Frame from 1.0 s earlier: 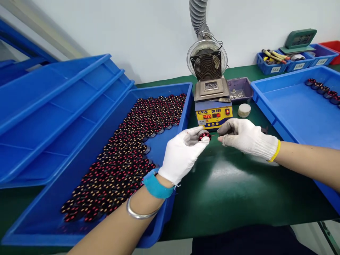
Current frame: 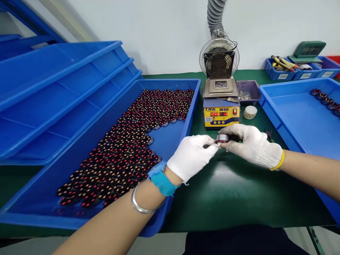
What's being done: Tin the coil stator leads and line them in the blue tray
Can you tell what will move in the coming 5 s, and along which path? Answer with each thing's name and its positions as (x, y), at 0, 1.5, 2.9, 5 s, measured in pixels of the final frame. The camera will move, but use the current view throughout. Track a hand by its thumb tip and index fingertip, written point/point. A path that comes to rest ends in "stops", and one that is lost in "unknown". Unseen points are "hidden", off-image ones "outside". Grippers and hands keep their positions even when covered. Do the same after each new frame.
black coil stator with red and copper windings: (223, 139) (230, 65) (204, 119) (306, 89)
left hand: (222, 146)/(218, 154) (228, 157)/(225, 160) (208, 124)/(208, 121) unknown
right hand: (223, 143)/(219, 138) (228, 71)/(231, 69) (203, 121)/(201, 116) (304, 92)/(304, 93)

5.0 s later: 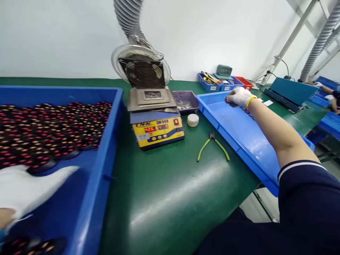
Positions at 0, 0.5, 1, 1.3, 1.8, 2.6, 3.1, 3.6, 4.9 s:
black coil stator with red and copper windings: hidden hidden (75, 158) (149, 161) (160, 163) (156, 166) (163, 162) (160, 162) (160, 150)
right hand: (227, 102)/(228, 103) (261, 123)/(263, 119) (224, 119)/(224, 112) (153, 177)/(144, 147) (171, 165)/(150, 154) (165, 168)/(164, 167) (169, 168)/(160, 161) (164, 166)/(161, 161) (159, 153)/(161, 149)

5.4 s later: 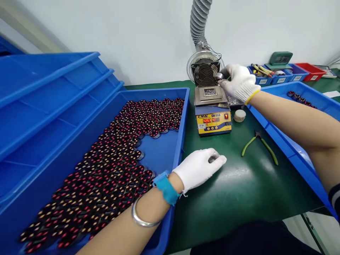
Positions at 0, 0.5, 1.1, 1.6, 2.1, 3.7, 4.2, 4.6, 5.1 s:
black coil stator with red and copper windings: (220, 76) (212, 83) (209, 78) (199, 124) (209, 89) (274, 98) hidden hidden hidden
left hand: (226, 157)/(220, 163) (224, 165)/(219, 160) (216, 141)/(212, 137) (203, 132)/(203, 128) (210, 133)/(209, 132) unknown
right hand: (221, 83)/(222, 79) (213, 86)/(213, 80) (207, 82)/(210, 81) (197, 129)/(194, 123) (209, 89)/(210, 87) (274, 101)/(273, 101) unknown

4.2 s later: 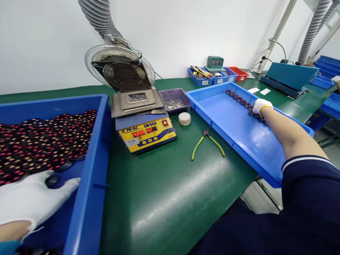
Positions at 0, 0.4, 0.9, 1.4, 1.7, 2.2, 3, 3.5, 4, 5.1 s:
black coil stator with red and copper windings: hidden hidden (124, 171) (153, 160) (142, 169) (131, 163) (144, 158) (147, 152) (143, 156) (147, 148)

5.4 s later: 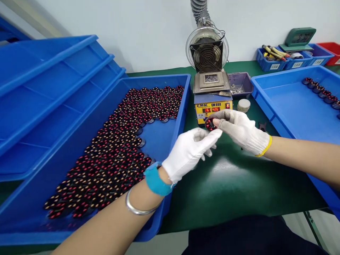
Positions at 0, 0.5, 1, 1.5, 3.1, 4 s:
black coil stator with red and copper windings: (211, 125) (213, 125) (216, 52) (214, 72) (205, 58) (219, 64)
left hand: (219, 133)/(212, 142) (205, 125)/(204, 141) (219, 142)/(207, 158) (219, 150)/(208, 160) (206, 125)/(205, 127) (209, 128)/(209, 132)
right hand: (212, 120)/(211, 121) (213, 126)/(212, 122) (216, 58)/(220, 57) (211, 71)/(214, 68) (214, 68)/(211, 63) (217, 67)/(216, 61)

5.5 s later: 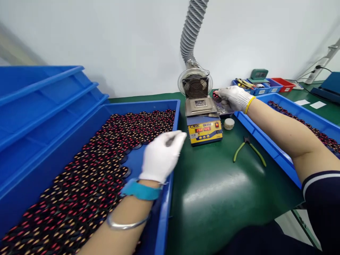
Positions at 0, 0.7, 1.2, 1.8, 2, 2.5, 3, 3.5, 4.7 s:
black coil stator with red and copper windings: (217, 96) (283, 119) hidden hidden hidden hidden hidden hidden hidden
black coil stator with red and copper windings: hidden hidden (160, 146) (207, 151) (213, 153) (205, 153) (202, 151) (205, 151) (209, 142)
right hand: (214, 92)/(214, 97) (280, 119)/(284, 119) (283, 123)/(291, 123) (203, 164)/(202, 145) (211, 161)/(205, 148) (213, 163)/(202, 142) (211, 163)/(203, 152) (208, 154)/(204, 148) (209, 142)/(208, 141)

